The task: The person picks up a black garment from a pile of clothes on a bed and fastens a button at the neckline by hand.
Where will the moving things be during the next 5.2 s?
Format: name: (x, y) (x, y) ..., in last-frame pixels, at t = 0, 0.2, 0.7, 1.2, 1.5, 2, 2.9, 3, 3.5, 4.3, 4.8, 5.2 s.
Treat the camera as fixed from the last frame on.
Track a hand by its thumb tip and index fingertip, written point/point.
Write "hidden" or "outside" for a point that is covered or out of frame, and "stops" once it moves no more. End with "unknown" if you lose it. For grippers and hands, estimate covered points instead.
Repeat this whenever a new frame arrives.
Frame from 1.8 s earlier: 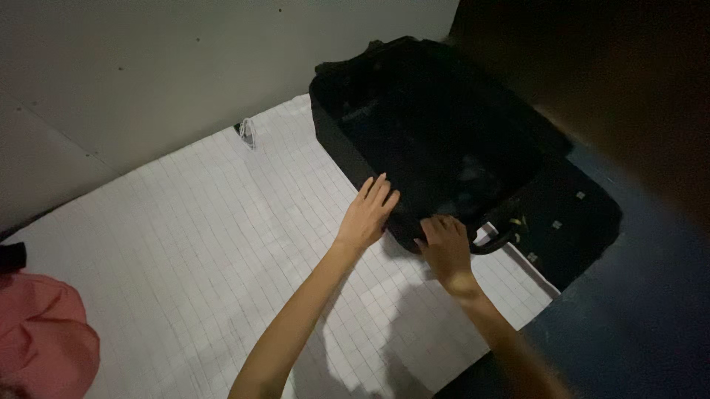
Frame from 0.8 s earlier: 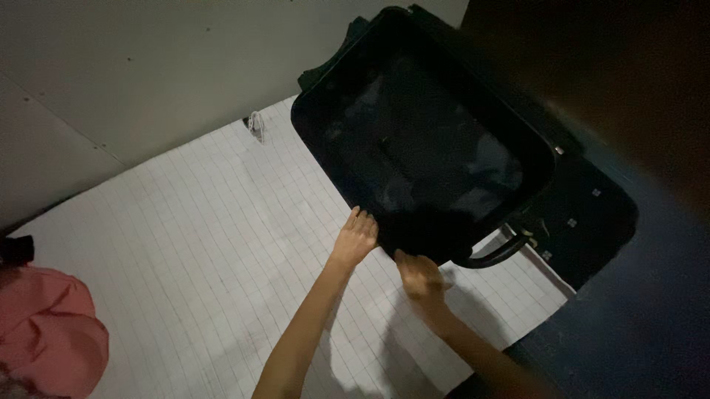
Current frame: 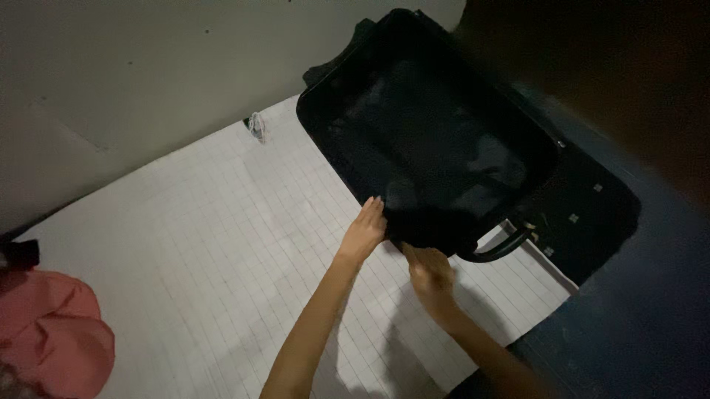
black open suitcase: (426, 133) (429, 135) (429, 134) (429, 132) (433, 135) (408, 137) (408, 137) (408, 137) (408, 137) (408, 137) hidden hidden
left hand: (380, 225)/(379, 219) (383, 222)/(383, 219) (380, 221)/(381, 223) (395, 227)/(393, 210) (399, 224)/(396, 202) (382, 227)/(377, 197) (225, 381)/(202, 361) (215, 394)/(192, 374) outside outside outside outside
right hand: (412, 255)/(409, 247) (423, 261)/(413, 242) (414, 251)/(410, 239) (416, 239)/(423, 232) (418, 229)/(430, 222) (420, 232)/(430, 225) outside/(230, 388) outside/(216, 395) outside outside outside outside

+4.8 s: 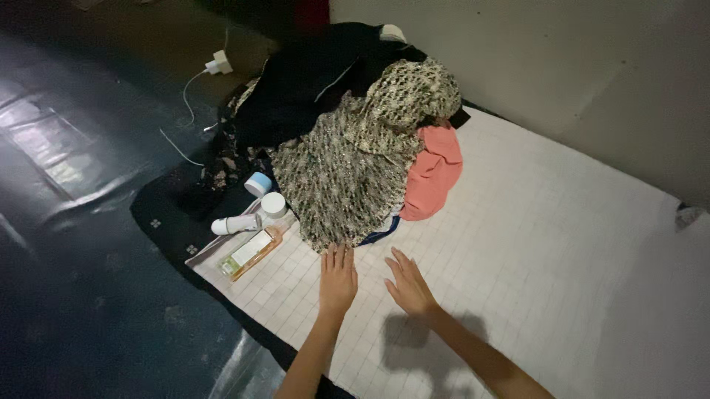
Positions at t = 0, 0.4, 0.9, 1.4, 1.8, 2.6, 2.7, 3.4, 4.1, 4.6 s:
left hand: (353, 267)/(349, 248) (351, 268)/(352, 250) (354, 267)/(355, 247) (362, 266)/(353, 242) (363, 271)/(347, 245) (257, 271)/(241, 251) (256, 271)/(245, 250) (256, 272)/(242, 255) (274, 274)/(274, 255) (340, 257)/(334, 229)
right hand: (385, 281)/(386, 260) (382, 267)/(392, 245) (386, 272)/(392, 250) (391, 272)/(396, 251) (392, 273)/(397, 252) (314, 274)/(313, 249) (289, 272)/(285, 242) (282, 268)/(268, 246) (302, 301)/(292, 277) (364, 273)/(366, 258)

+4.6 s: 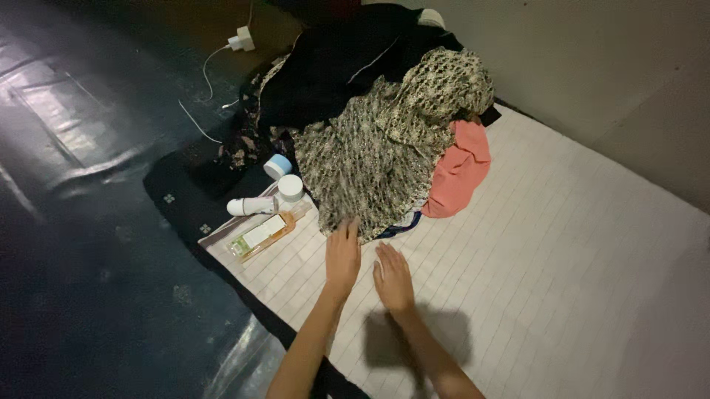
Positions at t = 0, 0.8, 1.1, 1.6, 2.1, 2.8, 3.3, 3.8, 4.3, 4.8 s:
beige and black knit cardigan: (375, 150) (371, 159) (368, 161) (372, 173) (383, 178) (375, 185) (376, 204) (368, 252) (368, 264) (369, 282)
black garment with white stitching: (342, 64) (342, 64) (342, 64) (342, 64) (342, 64) (369, 92) (381, 109) (395, 138) (410, 151) (404, 166)
left hand: (354, 245)/(350, 216) (370, 266)/(369, 260) (377, 271)/(373, 256) (351, 250)/(358, 232) (353, 208)/(362, 186) (347, 229)/(354, 195) (354, 247)/(364, 226) (355, 229)/(320, 176) (349, 258)/(356, 239) (330, 278)/(347, 253)
right hand: (377, 263)/(379, 248) (375, 225)/(398, 206) (378, 209)/(389, 173) (406, 243)/(399, 225) (397, 253)/(393, 232) (400, 201)/(420, 166) (387, 191)/(364, 182) (399, 257)/(387, 243) (382, 228)/(412, 176) (382, 191)/(388, 178)

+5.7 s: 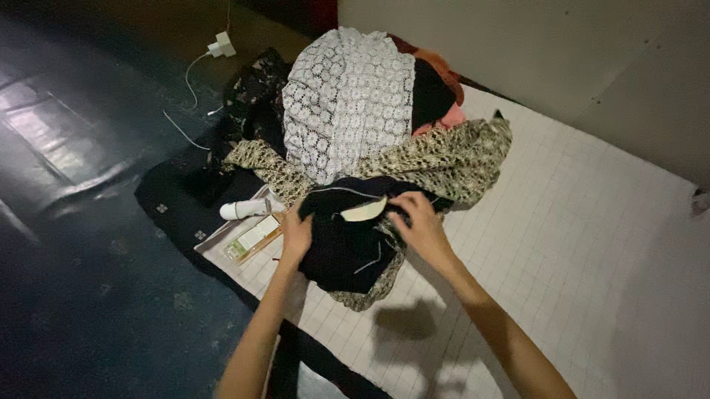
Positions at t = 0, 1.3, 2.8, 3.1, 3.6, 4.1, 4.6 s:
beige and black knit cardigan: (427, 166) (382, 200) (673, 195) outside (507, 328) (481, 329) (472, 329)
black garment with white stitching: (349, 235) (346, 269) (635, 303) outside (706, 364) (664, 375) (645, 361)
left hand: (313, 215)/(309, 196) (328, 248)/(320, 227) (605, 215)/(593, 219) (709, 213)/(678, 240) (708, 257)/outside (638, 244)/(653, 229) (611, 210)/(587, 207)
right hand: (389, 217)/(393, 200) (416, 215)/(418, 181) outside outside outside outside outside

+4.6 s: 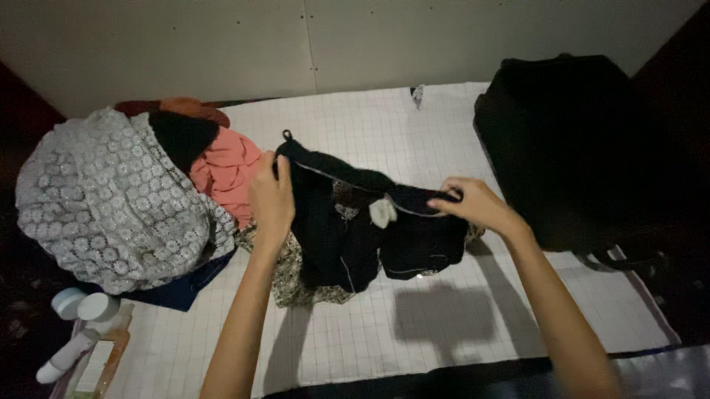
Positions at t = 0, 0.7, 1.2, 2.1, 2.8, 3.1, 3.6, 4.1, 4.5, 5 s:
black garment with white stitching: (366, 227) (362, 235) (347, 270) (358, 232) (356, 237) (355, 239) (365, 250) (377, 251) (364, 237) (336, 230)
left hand: (285, 157)/(280, 164) (259, 190)/(270, 190) (354, 246)/(340, 235) (312, 196)/(300, 191) (266, 193)/(269, 193) (254, 191)/(259, 192) (305, 196)/(307, 201) (395, 223)/(393, 193) (355, 174)/(354, 174) (295, 150)/(293, 153)
right hand: (427, 205)/(447, 204) (467, 197)/(462, 187) (422, 262)/(413, 244) (406, 188)/(413, 187) (427, 220)/(444, 211) (451, 221)/(463, 213) (436, 210)/(450, 229) (403, 184)/(399, 204) (384, 197)/(388, 184) (372, 259)/(386, 228)

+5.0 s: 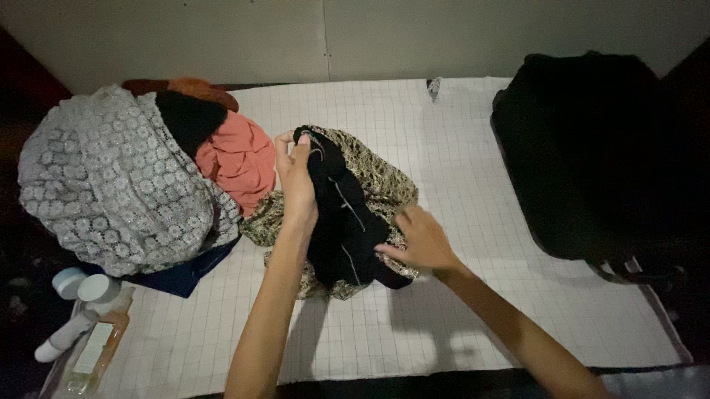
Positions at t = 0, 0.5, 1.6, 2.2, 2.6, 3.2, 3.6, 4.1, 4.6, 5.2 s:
black garment with white stitching: (344, 222) (347, 218) (377, 212) (364, 216) (362, 214) (365, 214) (363, 226) (366, 231) (368, 236) (368, 196)
left hand: (305, 136)/(303, 139) (311, 130)/(309, 131) (380, 201)/(372, 176) (363, 189)/(360, 176) (357, 190)/(354, 176) (362, 198)/(352, 181) (371, 219)/(365, 201) (372, 223)/(366, 204) (375, 229)/(372, 201) (328, 142)/(322, 116)
right hand: (379, 252)/(395, 221) (367, 245)/(379, 235) (409, 184)/(401, 186) (391, 203)/(388, 182) (391, 201)/(387, 182) (381, 206)/(386, 206) (379, 206)/(383, 188) (377, 205)/(369, 198) (383, 223)/(370, 205) (416, 138)/(414, 125)

